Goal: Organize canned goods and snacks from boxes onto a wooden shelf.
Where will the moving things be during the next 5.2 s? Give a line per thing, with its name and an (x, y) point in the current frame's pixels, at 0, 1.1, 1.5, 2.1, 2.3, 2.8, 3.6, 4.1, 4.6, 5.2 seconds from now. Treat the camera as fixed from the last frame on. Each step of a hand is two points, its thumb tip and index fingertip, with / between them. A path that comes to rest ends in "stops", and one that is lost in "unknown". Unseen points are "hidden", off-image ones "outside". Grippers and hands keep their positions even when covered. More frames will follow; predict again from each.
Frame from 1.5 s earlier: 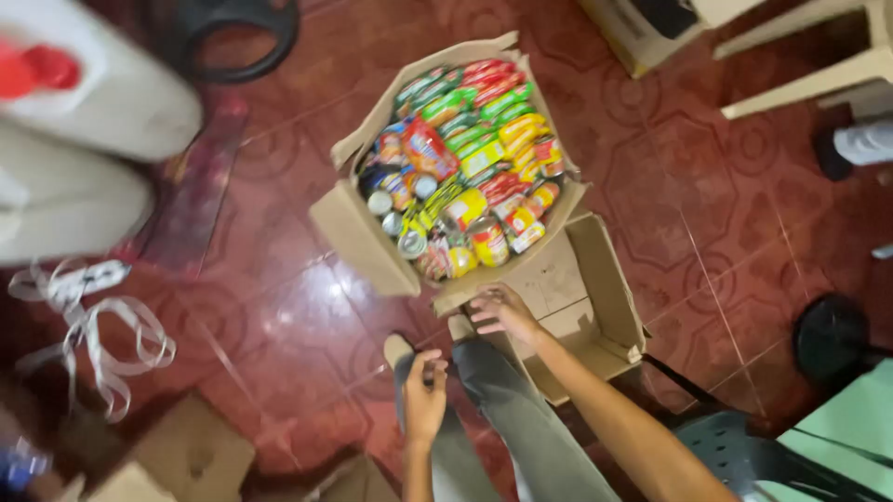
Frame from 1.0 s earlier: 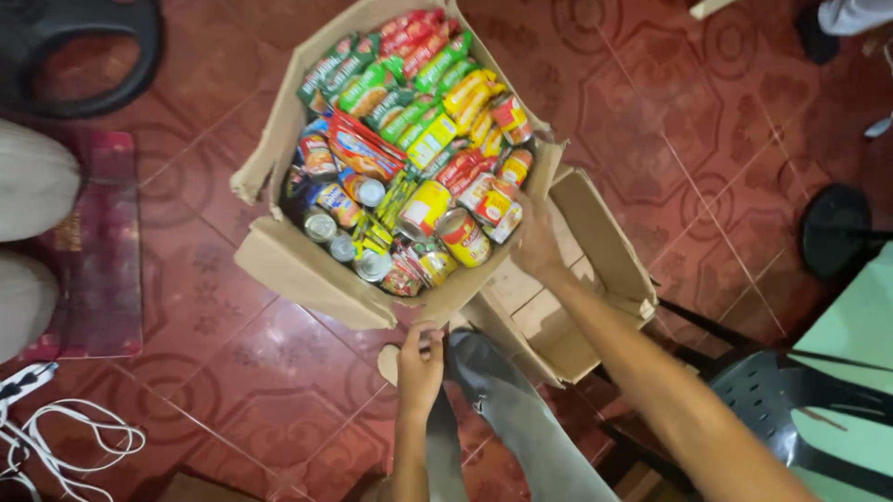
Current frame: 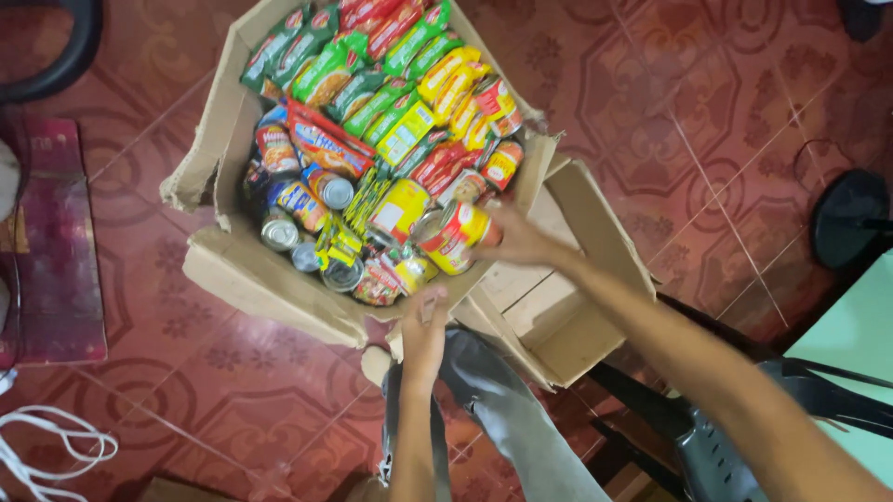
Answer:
red and yellow CDO Karne Norte can: (472, 226) (446, 325) (454, 361) hidden outside outside outside outside outside outside
left hand: (442, 296)/(442, 290) (380, 292)/(411, 266) (398, 301)/(421, 297) outside outside outside outside outside outside outside
right hand: (467, 259)/(459, 221) (480, 289)/(443, 266) (483, 332)/(457, 297) outside outside outside outside outside outside outside

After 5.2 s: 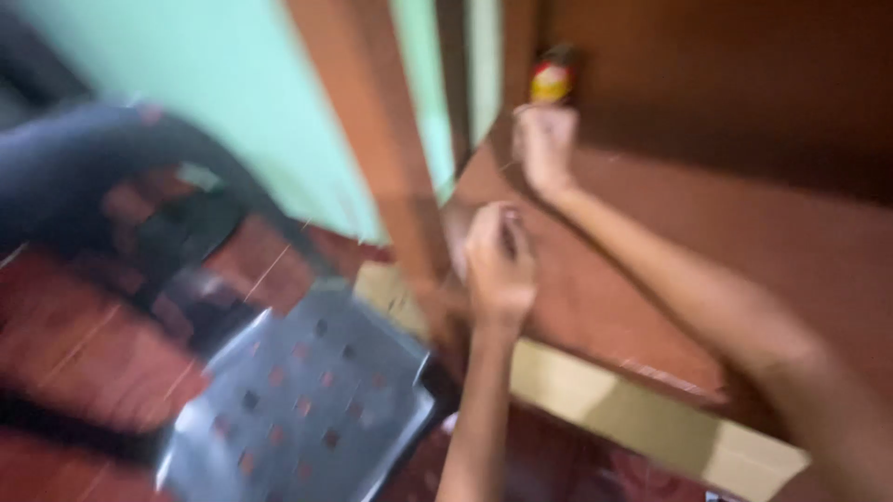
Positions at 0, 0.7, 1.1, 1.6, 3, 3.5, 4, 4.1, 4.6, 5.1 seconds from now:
white Century Tuna can with yellow band: outside outside outside outside outside outside outside outside (581, 340) (721, 133)
left hand: (511, 216)/(515, 213) outside outside outside outside outside outside outside (535, 311)/(561, 284) (641, 140)/(653, 163)
right hand: (525, 108)/(523, 133) (328, 428)/(333, 422) outside outside outside outside (203, 500)/outside (246, 462)/outside (623, 271)/(554, 283) (783, 68)/(701, 94)

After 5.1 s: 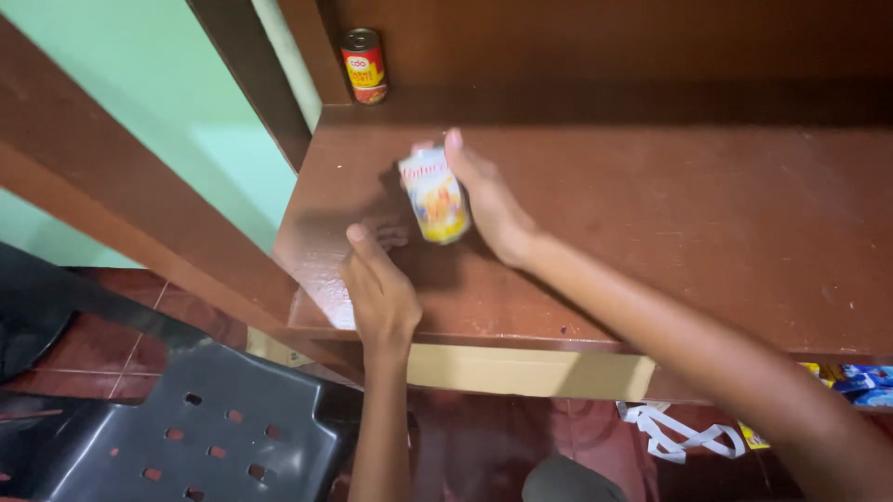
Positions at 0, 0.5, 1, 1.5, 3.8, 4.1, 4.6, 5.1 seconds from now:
white Century Tuna can with yellow band: (434, 194) (412, 92) (408, 74) stops
right hand: (457, 134)/(417, 157) (394, 75)/(403, 60) (386, 70)/(410, 35) (407, 86)/(414, 72) outside outside outside outside

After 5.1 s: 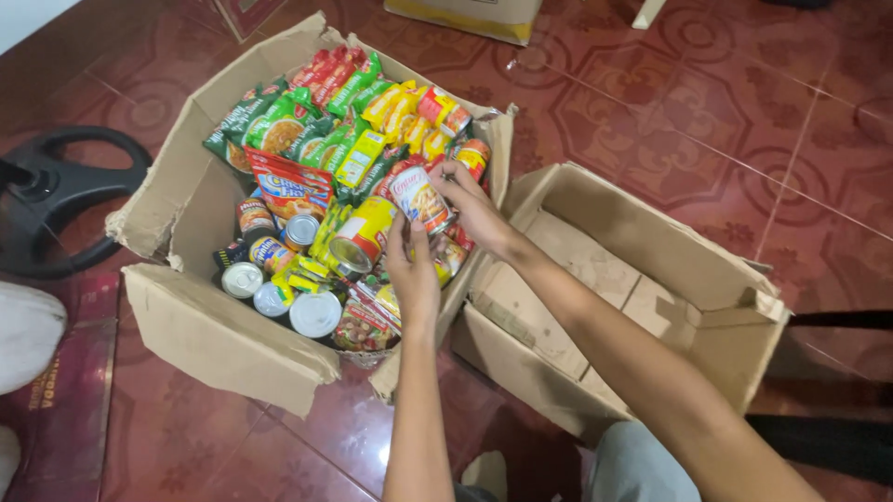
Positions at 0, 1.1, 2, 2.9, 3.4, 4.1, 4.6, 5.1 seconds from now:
white Century Tuna can with red band: (419, 199) (637, 296) outside hidden hidden hidden hidden hidden
left hand: (419, 226)/(410, 209) (626, 297)/(646, 244) outside unknown
right hand: (436, 186)/(433, 180) (727, 276)/(670, 232) outside unknown

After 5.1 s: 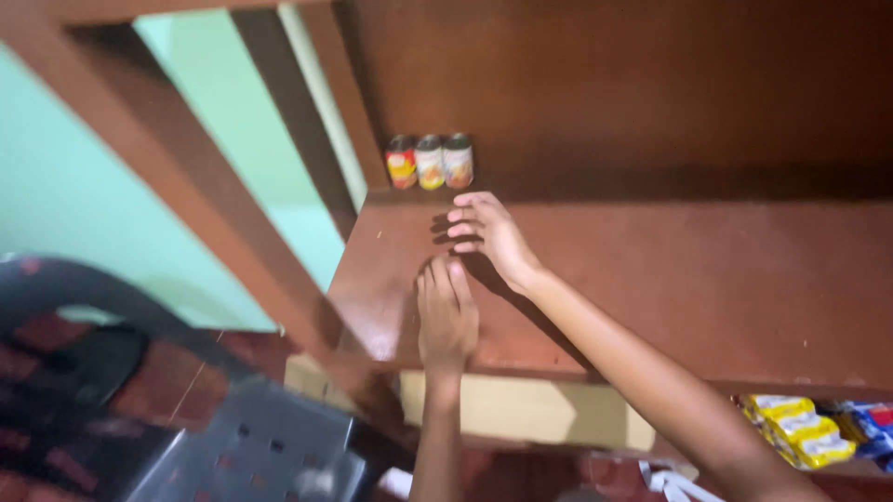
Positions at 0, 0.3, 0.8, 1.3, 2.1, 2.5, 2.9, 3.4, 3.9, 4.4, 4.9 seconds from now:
left hand: (464, 272)/(451, 259) (373, 357)/(381, 333) outside outside outside outside outside outside outside outside outside
right hand: (480, 203)/(466, 202) (412, 312)/(381, 316) outside outside outside outside outside outside outside outside outside

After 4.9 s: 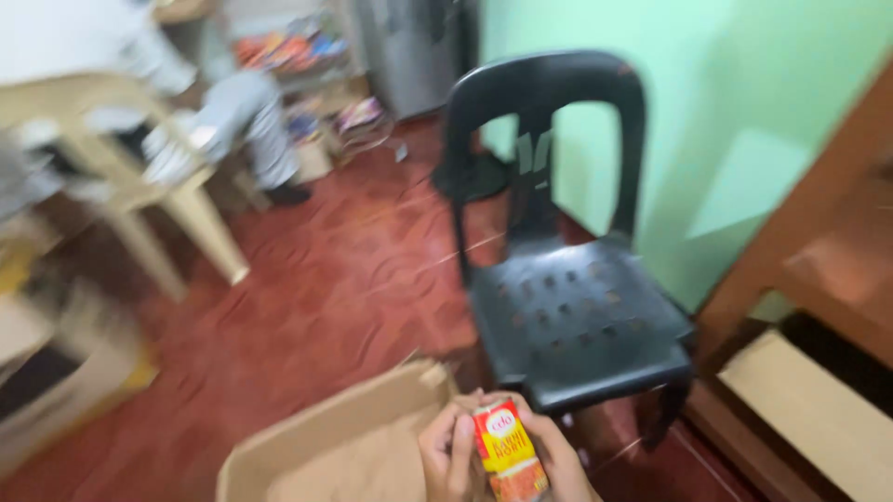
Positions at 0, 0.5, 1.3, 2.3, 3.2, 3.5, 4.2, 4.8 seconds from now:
red and yellow CDO Karne Norte can: (508, 449) outside outside outside outside outside hidden hidden
left hand: (458, 410)/(475, 420) (783, 406)/(785, 429) outside outside outside outside outside outside
right hand: (524, 404)/(489, 396) (889, 464)/(808, 416) outside outside outside outside (371, 470)/(363, 466) outside

